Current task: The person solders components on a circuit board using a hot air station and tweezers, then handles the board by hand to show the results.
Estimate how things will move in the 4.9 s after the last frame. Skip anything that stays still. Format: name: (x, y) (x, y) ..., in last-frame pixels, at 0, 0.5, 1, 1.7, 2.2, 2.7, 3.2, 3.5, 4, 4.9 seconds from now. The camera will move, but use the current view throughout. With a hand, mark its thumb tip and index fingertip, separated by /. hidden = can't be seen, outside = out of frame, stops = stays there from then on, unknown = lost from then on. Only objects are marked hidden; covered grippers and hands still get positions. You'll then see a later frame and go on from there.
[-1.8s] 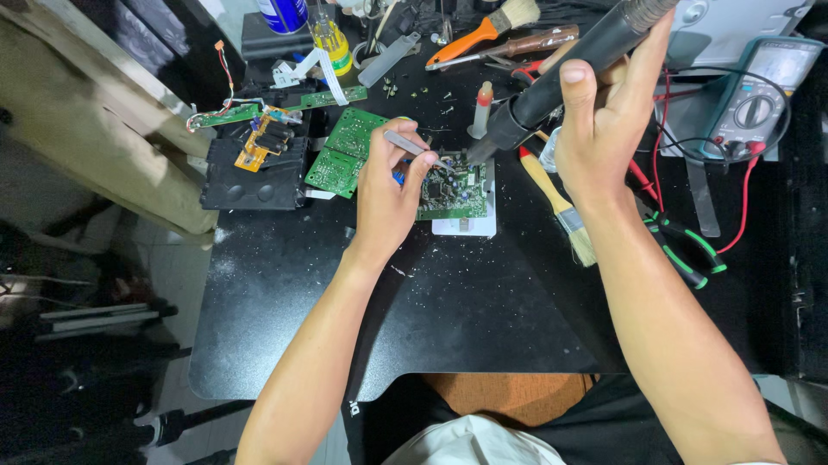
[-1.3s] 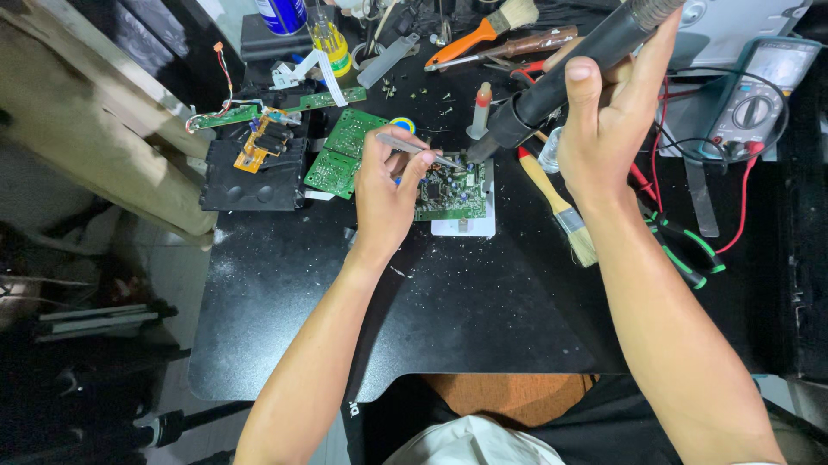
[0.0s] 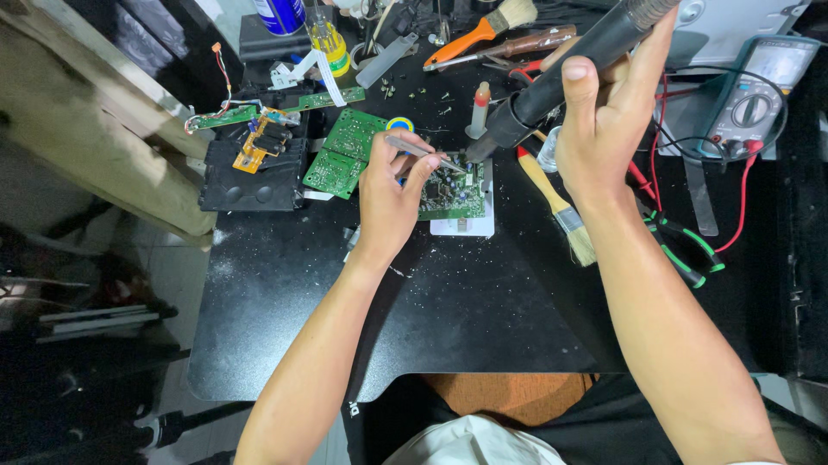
metal tweezers: (422, 154) (422, 152) (401, 142) (383, 136) stops
left hand: (433, 159)/(416, 142) (434, 158)/(416, 141) (415, 147)/(395, 128) (389, 131)/(375, 123) (380, 129)/(380, 123) (372, 129)/(379, 128) (372, 129)/(377, 127) (370, 129)/(376, 126) (371, 128)/(377, 126) (379, 128)/(384, 130)
right hand: (571, 67)/(660, 1) (570, 70)/(657, 1) (566, 65)/(655, 1) (551, 72)/(644, 10) (557, 65)/outside (556, 68)/(644, 3) (552, 70)/outside (571, 54)/outside (585, 47)/outside (571, 56)/outside

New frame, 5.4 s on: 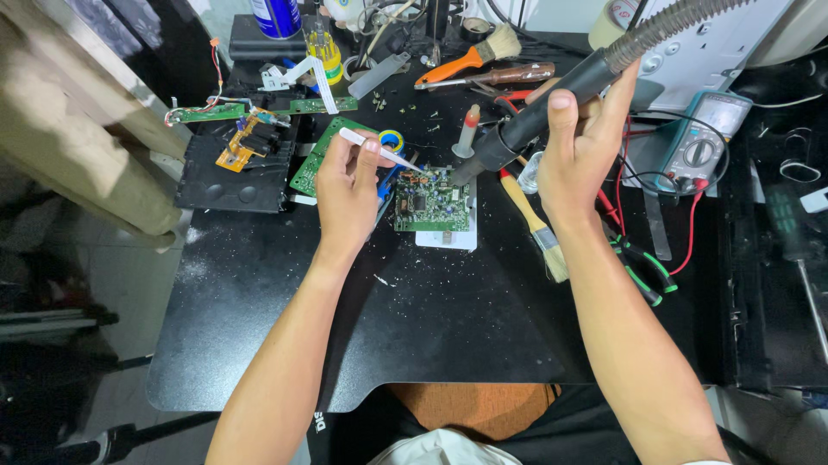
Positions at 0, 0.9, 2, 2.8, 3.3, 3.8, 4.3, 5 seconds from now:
metal tweezers: (379, 151) (379, 151) (387, 154) (399, 156) (403, 160) stops
left hand: (374, 140)/(378, 143) (373, 141)/(378, 144) (383, 146)/(387, 145) (391, 148)/(394, 143) (396, 152)/(399, 148) (398, 152)/(400, 149) (397, 151)/(399, 148) (405, 155)/(408, 151)
right hand: (557, 90)/(630, 48) (562, 92)/(634, 49) (548, 95)/(622, 50) (541, 102)/(616, 55) (546, 96)/(623, 51) stops

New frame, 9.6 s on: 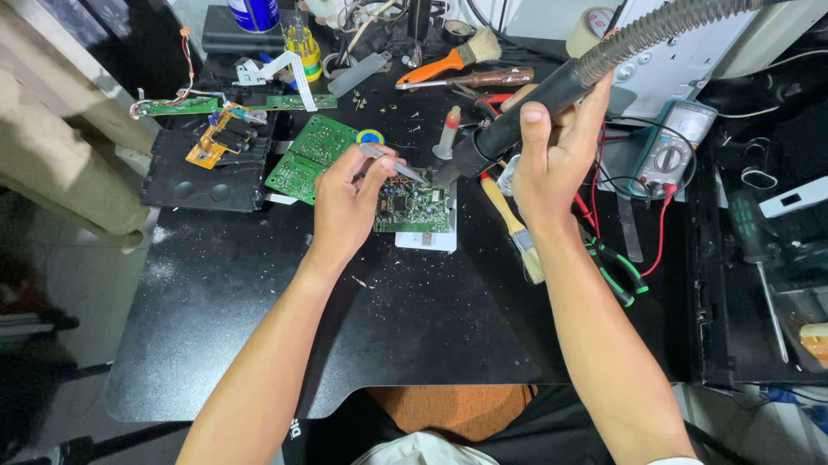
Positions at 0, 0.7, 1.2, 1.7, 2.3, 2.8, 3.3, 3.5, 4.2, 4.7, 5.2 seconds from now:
right hand: (530, 104)/(604, 57) (532, 102)/(604, 58) (535, 102)/(607, 60) (531, 104)/(605, 61) (530, 105)/(602, 63) (526, 106)/(598, 66) (517, 111)/(587, 71) stops

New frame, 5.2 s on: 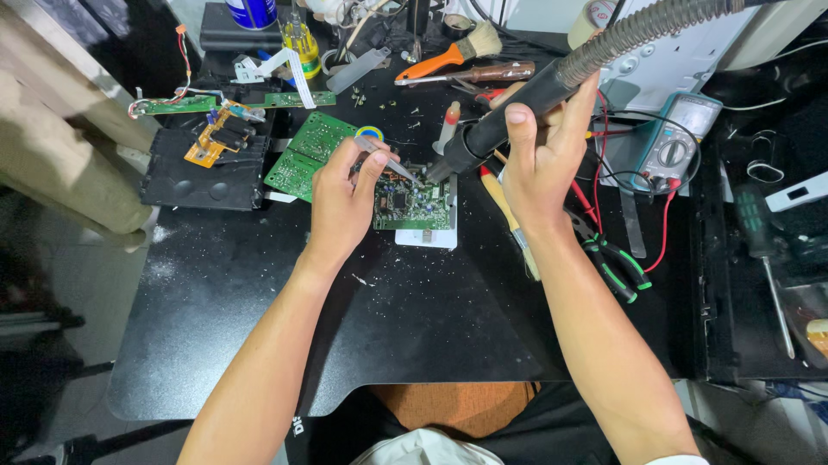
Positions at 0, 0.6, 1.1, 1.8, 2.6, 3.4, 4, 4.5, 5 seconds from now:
metal tweezers: (389, 160) (391, 162) (396, 163) (402, 166) (403, 167) (404, 168) (405, 169) (404, 169) (388, 158)
left hand: (384, 152)/(384, 150) (384, 152)/(383, 150) (391, 156)/(392, 153) (399, 164)/(402, 160) (400, 164)/(403, 161) (400, 162)/(402, 160) (403, 165)/(405, 163) (400, 165)/(402, 161) (387, 153)/(388, 149)

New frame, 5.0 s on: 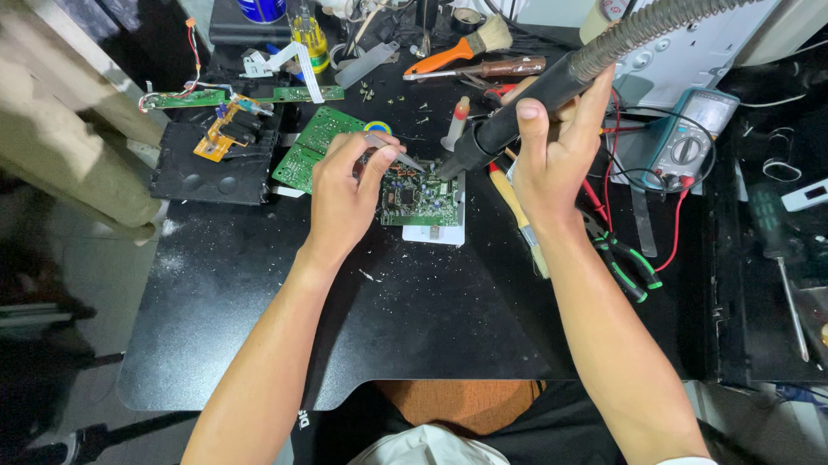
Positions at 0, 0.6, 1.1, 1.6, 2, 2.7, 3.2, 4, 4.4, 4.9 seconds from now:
metal tweezers: (393, 152) (396, 157) (400, 159) (413, 167) (415, 168) (399, 161) stops
left hand: (392, 147)/(394, 143) (396, 152)/(397, 148) (400, 155)/(401, 152) (415, 169)/(417, 161) (417, 173)/(417, 163) (401, 160)/(402, 155) (409, 169)/(407, 164) stops

